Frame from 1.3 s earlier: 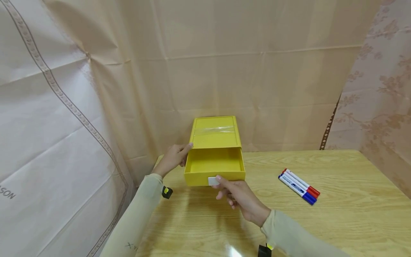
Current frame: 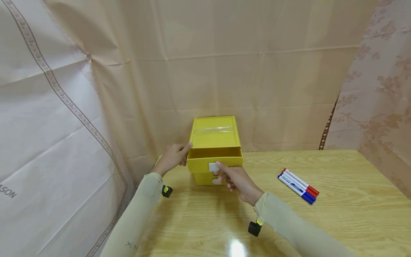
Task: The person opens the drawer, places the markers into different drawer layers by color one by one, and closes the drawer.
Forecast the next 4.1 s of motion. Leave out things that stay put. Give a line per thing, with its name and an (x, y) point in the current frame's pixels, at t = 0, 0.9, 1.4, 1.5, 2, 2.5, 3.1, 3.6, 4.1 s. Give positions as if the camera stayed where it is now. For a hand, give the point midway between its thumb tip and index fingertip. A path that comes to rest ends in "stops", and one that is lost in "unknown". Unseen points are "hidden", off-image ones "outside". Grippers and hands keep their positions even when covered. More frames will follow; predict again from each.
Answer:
yellow drawer with white tab handle: (215, 164) (215, 158) stops
right hand: (217, 169) (216, 161) (216, 158) (216, 158) (216, 157) (217, 160) (222, 168) (221, 174) (218, 175)

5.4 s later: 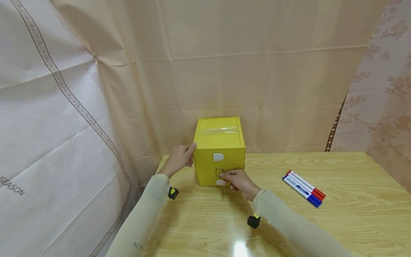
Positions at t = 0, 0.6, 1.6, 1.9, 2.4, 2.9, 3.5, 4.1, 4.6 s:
yellow drawer with loop handle: (220, 169) (220, 171) (220, 182) (220, 187) (220, 194) stops
right hand: (221, 176) (221, 177) (222, 190) (221, 194) (222, 202) (222, 206) (229, 213) (242, 211) (256, 204)

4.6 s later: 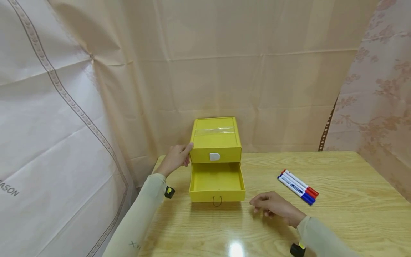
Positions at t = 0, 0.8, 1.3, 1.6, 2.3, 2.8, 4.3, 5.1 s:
right hand: (252, 202) (271, 194) (285, 192) (293, 194) (303, 198) (306, 199) (302, 201) (301, 199)

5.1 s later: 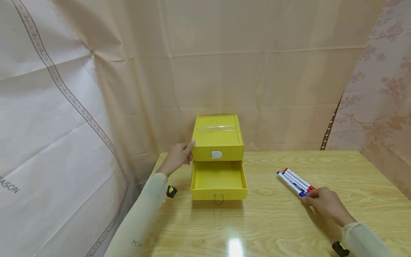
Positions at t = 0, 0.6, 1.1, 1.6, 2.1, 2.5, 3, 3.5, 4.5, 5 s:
white marker with blue cap: (293, 188) (292, 186) (289, 185) (286, 183) (282, 183) (280, 181) (276, 181) (273, 182) (265, 180) (259, 179)
right hand: (303, 198) (303, 197) (300, 196) (297, 195) (294, 194) (292, 194) (288, 194) (285, 195) (277, 191) (271, 190)

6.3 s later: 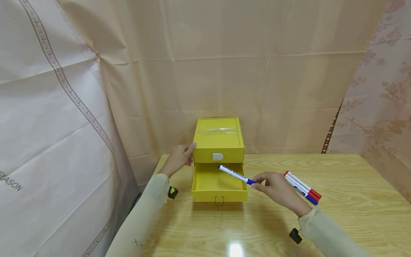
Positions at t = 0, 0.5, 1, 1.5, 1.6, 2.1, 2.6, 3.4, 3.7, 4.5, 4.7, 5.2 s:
white marker with blue cap: (237, 176) (230, 178) (229, 190) hidden hidden hidden hidden hidden hidden hidden hidden hidden
right hand: (252, 185) (245, 187) (242, 187) (240, 186) (240, 186) (246, 184) (253, 186) (270, 190) (278, 193) (294, 194) (298, 195) (308, 196)

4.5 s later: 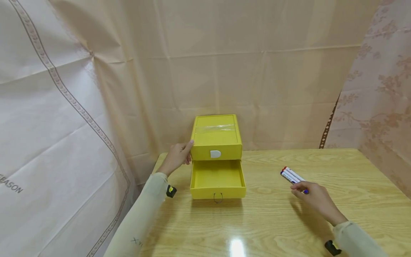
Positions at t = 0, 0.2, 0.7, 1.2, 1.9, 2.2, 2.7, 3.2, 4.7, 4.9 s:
white marker with blue cap: (292, 181) (292, 181) (292, 181) (292, 181) (293, 190) (294, 190) (292, 191) (291, 189) (284, 182) (283, 181)
right hand: (292, 190) (295, 190) (305, 191) (308, 193) (307, 198) (306, 199) (305, 199) (305, 197) (300, 192) (298, 191)

